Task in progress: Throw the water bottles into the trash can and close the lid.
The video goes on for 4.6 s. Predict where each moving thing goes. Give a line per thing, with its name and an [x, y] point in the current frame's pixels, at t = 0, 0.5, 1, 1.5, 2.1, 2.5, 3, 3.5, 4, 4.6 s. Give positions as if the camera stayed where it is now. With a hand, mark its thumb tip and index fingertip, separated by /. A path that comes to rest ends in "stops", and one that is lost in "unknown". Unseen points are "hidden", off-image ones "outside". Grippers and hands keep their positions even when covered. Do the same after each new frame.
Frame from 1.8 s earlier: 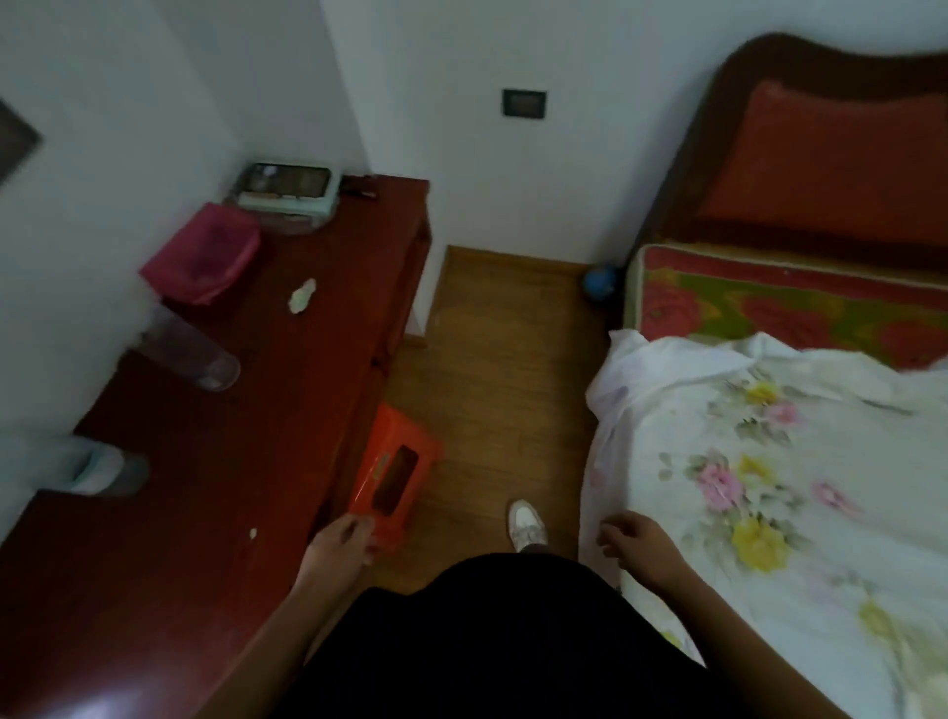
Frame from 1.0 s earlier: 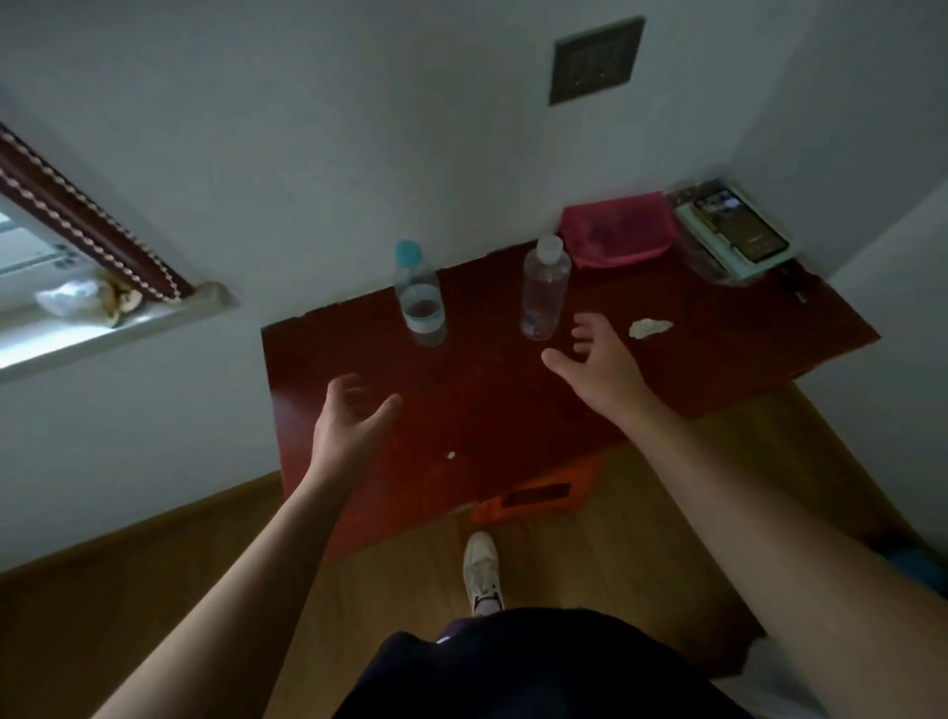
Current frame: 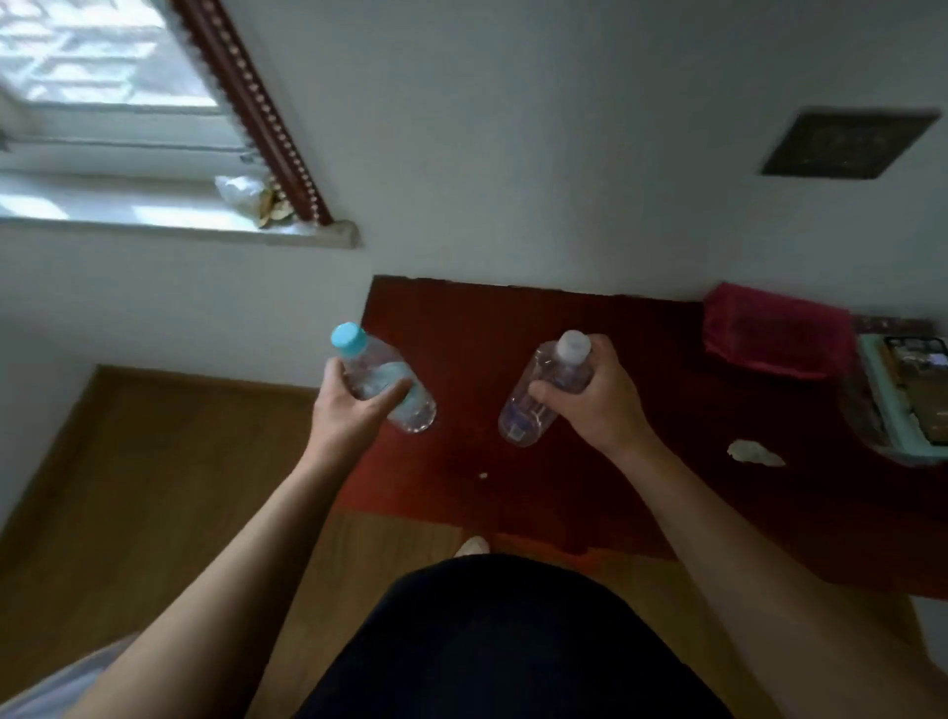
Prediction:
water bottle with blue cap: [384, 378] outside outside outside outside outside outside outside outside hidden
clear water bottle with white cap: [544, 390] [319, 566] [265, 638] [213, 551] outside outside outside outside outside hidden
left hand: [410, 382]/[375, 367] outside outside outside outside outside outside outside outside unknown
right hand: [532, 387]/[564, 352] [290, 597]/[282, 534] [206, 692]/[196, 637] [152, 578]/[150, 535] outside outside outside outside outside unknown

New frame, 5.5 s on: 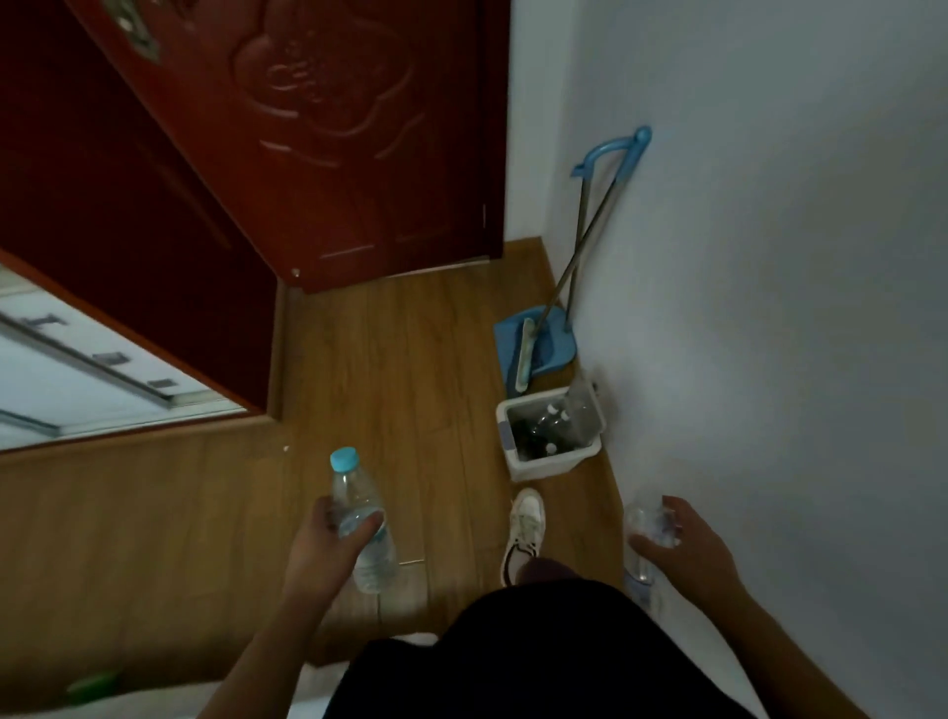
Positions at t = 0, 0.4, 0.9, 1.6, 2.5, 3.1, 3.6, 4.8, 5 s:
water bottle with blue cap: [361, 522] [371, 350] [454, 282] [511, 376] [543, 421] stops
clear water bottle with white cap: [646, 551] [583, 358] [550, 339] [536, 408] [571, 425] [567, 426] [568, 421] [559, 427] [560, 421]
left hand: [379, 519]/[355, 510] [390, 329]/[370, 324] [464, 261]/[463, 247] [524, 363]/[532, 349] [535, 395]/[540, 388] [502, 379]/[499, 381] [510, 374]/[507, 376] [494, 370]/[491, 371] [495, 366]/[490, 368]
right hand: [626, 534]/[651, 507] [570, 348]/[586, 322] [544, 317]/[581, 326] [531, 402]/[556, 413] [564, 420]/[588, 433] [547, 434]/[551, 437] [570, 411]/[581, 415] [559, 428]/[557, 436] [555, 427]/[561, 431]

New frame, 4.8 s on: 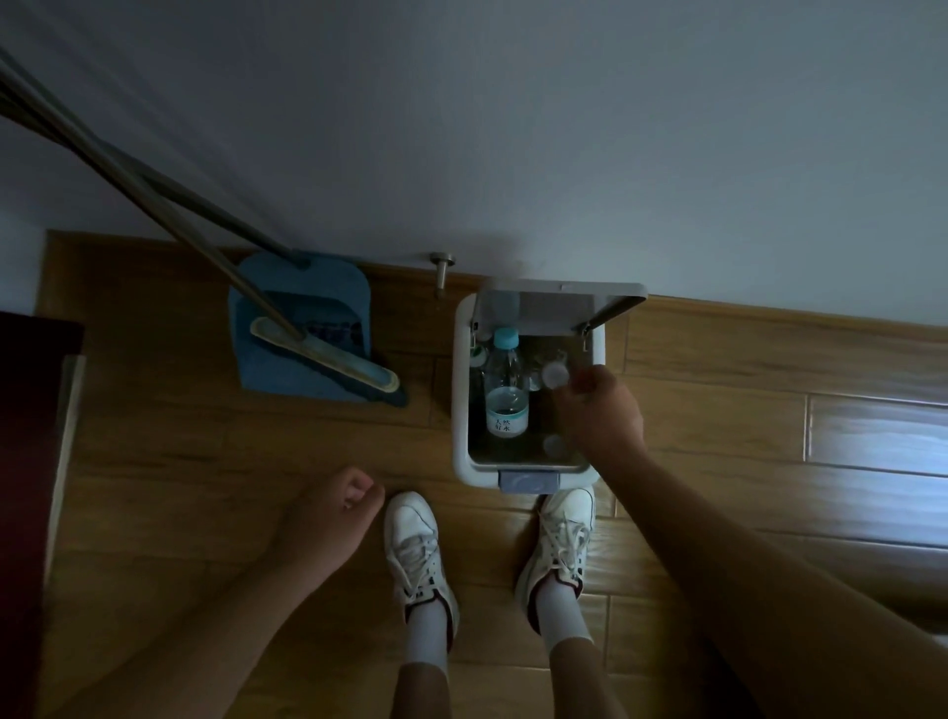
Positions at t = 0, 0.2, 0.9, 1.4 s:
gray trash can lid: [555, 305] [555, 305] [537, 358] [529, 390]
left hand: [381, 479]/[378, 481] [375, 481]/[372, 488] [379, 538]/[375, 535] [343, 586]/[344, 596]
right hand: [558, 376]/[564, 383] [575, 394]/[575, 378] [577, 399]/[566, 377] [514, 527]/[531, 453]

